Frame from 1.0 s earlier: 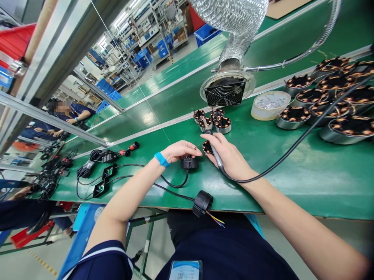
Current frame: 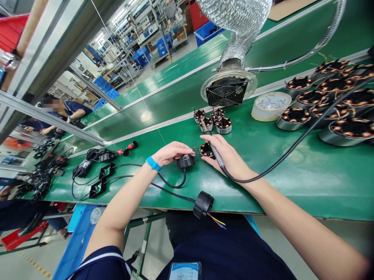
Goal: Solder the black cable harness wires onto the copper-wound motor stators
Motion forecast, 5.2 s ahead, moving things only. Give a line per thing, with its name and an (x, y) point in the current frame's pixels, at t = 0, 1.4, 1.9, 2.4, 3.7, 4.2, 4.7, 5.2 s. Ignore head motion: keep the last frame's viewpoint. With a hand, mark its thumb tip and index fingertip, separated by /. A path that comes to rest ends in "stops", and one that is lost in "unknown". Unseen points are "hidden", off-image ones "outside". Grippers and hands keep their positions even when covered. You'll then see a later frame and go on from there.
grey soldering iron: (217, 154) (231, 141) (217, 157) (217, 160) (215, 168) (211, 163) (202, 153) (231, 140)
black round cap with cable harness: (185, 161) (167, 137) stops
black round cap with cable harness: (203, 205) (207, 199) (189, 160) (195, 171) (194, 168) (188, 165) (182, 154) (183, 151)
copper-wound motor stator: (207, 150) (169, 125) stops
copper-wound motor stator: (224, 125) (222, 139) (202, 149) (197, 150) stops
thin solder wire: (147, 107) (147, 107) (147, 107) (147, 107) (147, 107) (147, 107) (135, 112) (141, 113)
left hand: (195, 151)/(194, 153) (224, 227)/(212, 227) (190, 156)/(191, 161) (199, 163)/(199, 172) (199, 159)/(199, 168) (195, 159)/(196, 167) (186, 148)/(188, 152) (188, 142)/(189, 145)
right hand: (204, 156)/(200, 138) (220, 139)/(218, 125) (201, 151)/(198, 139) (196, 157)/(193, 143) (199, 156)/(191, 150) (197, 156)/(189, 150) (189, 146)/(180, 140) (207, 131)/(202, 137)

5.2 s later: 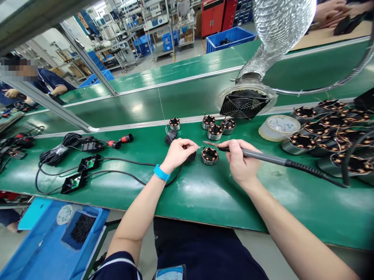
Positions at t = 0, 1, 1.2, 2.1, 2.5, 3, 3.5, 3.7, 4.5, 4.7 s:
grey soldering iron: (257, 156) (255, 154) (258, 154) (252, 159) (257, 158) (256, 158) (225, 155) (221, 158) (219, 160) (218, 161)
thin solder wire: (161, 103) (164, 108) (164, 108) (165, 109) stops
left hand: (198, 147)/(198, 150) (198, 146)/(197, 150) (199, 147)/(198, 150) (199, 147)/(198, 151) (199, 147)/(198, 151) (199, 146)/(198, 151) (200, 148)/(197, 154) (200, 149)/(197, 155) (200, 154)/(198, 158) (200, 154)/(199, 158)
right hand: (231, 140)/(219, 145) (229, 140)/(216, 148) (233, 139)/(220, 147) (226, 144)/(214, 150) (231, 142)/(218, 148) (231, 142)/(218, 148) (208, 146)/(204, 137) (207, 149)/(200, 137) (206, 151)/(197, 142) (206, 151)/(196, 143)

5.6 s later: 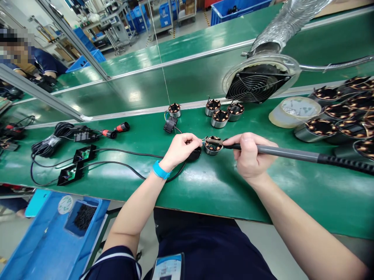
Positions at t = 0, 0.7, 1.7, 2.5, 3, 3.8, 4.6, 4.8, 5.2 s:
grey soldering iron: (273, 151) (277, 149) (242, 148) (221, 152) (226, 154) (234, 153) (229, 156) (229, 156) (231, 159)
left hand: (202, 141)/(202, 147) (203, 142)/(202, 147) (203, 141)/(203, 147) (204, 141)/(202, 148) (209, 146)/(200, 148) (205, 142)/(199, 147) stops
right hand: (244, 135)/(224, 143) (247, 132)/(225, 141) (221, 132)/(214, 126) (208, 140)/(198, 131) (211, 141)/(204, 129) (214, 145)/(209, 131) stops

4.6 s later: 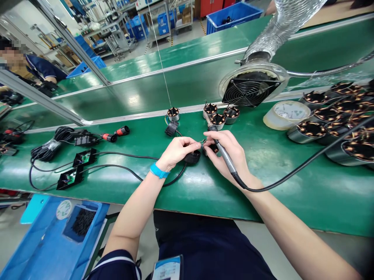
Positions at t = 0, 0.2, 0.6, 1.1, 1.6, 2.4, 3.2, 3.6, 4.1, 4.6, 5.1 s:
grey soldering iron: (226, 157) (226, 158) (228, 161) (268, 160) (259, 160) (269, 156) (225, 150) (230, 156) (235, 156) (229, 154) (228, 152)
copper-wound motor stator: (211, 147) (211, 147) (211, 148) (211, 148) (211, 148) (211, 148) (212, 147) (215, 151) (220, 149) (220, 148) (218, 147)
thin solder wire: (168, 95) (168, 95) (168, 95) (168, 95) (169, 96) (171, 95) (159, 81) (174, 73) (204, 38) stops
left hand: (205, 144)/(199, 150) (205, 145)/(199, 151) (204, 145)/(199, 150) (205, 145)/(199, 151) (205, 144)/(199, 150) (205, 145)/(199, 150) (204, 144)/(199, 150) (202, 148)/(196, 153) (195, 126)/(199, 122) (224, 142)/(203, 145) (218, 145)/(200, 147)
right hand: (211, 146)/(204, 135) (211, 145)/(204, 135) (211, 145)/(204, 136) (236, 144)/(223, 152) (229, 145)/(218, 152) (239, 138)/(225, 142) (205, 151)/(205, 130) (211, 154)/(209, 137) (213, 154)/(216, 134) (214, 154)/(217, 131) (213, 154)/(217, 131)

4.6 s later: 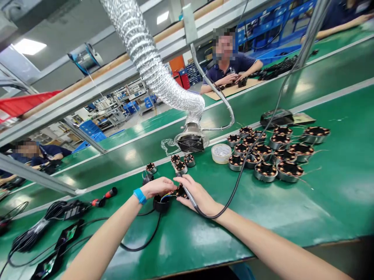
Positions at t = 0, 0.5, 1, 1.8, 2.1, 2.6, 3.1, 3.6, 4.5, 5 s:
black round cap with cable harness: (161, 203) (163, 206) (164, 208) (162, 209) (160, 210) (159, 212) (160, 214) (159, 214) (157, 211) (156, 211)
left hand: (181, 187)/(171, 192) (177, 191)/(170, 194) (175, 192)/(170, 198) (180, 195)/(173, 198) (175, 200)/(171, 199) (171, 203)/(168, 202) (180, 201)/(176, 205) (181, 199)/(176, 206) (176, 203)/(175, 204) (174, 204)/(171, 203)

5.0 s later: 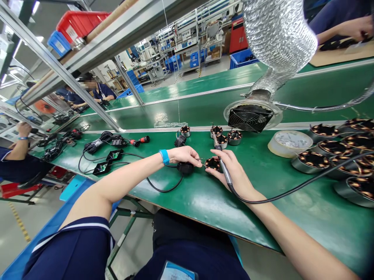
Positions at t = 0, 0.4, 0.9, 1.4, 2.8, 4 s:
grey soldering iron: (225, 170) (225, 170) (225, 171) (225, 171) (226, 171) (253, 174)
black round cap with cable harness: (185, 166) (185, 166) (185, 166) (185, 166) (184, 149) hidden
copper-wound motor stator: (213, 165) (213, 165) (214, 165) (214, 164) (198, 146) hidden
thin solder wire: (178, 107) (178, 107) (178, 107) (178, 107) (178, 107) (201, 101)
left hand: (205, 168)/(199, 166) (199, 163)/(196, 166) (200, 163)/(197, 165) (202, 162)/(197, 164) (193, 141)/(191, 145) (209, 140)/(208, 142)
right hand: (208, 167)/(211, 151) (208, 167)/(211, 151) (209, 166)/(211, 151) (209, 166)/(211, 151) (210, 163)/(213, 148) (238, 154)/(237, 152)

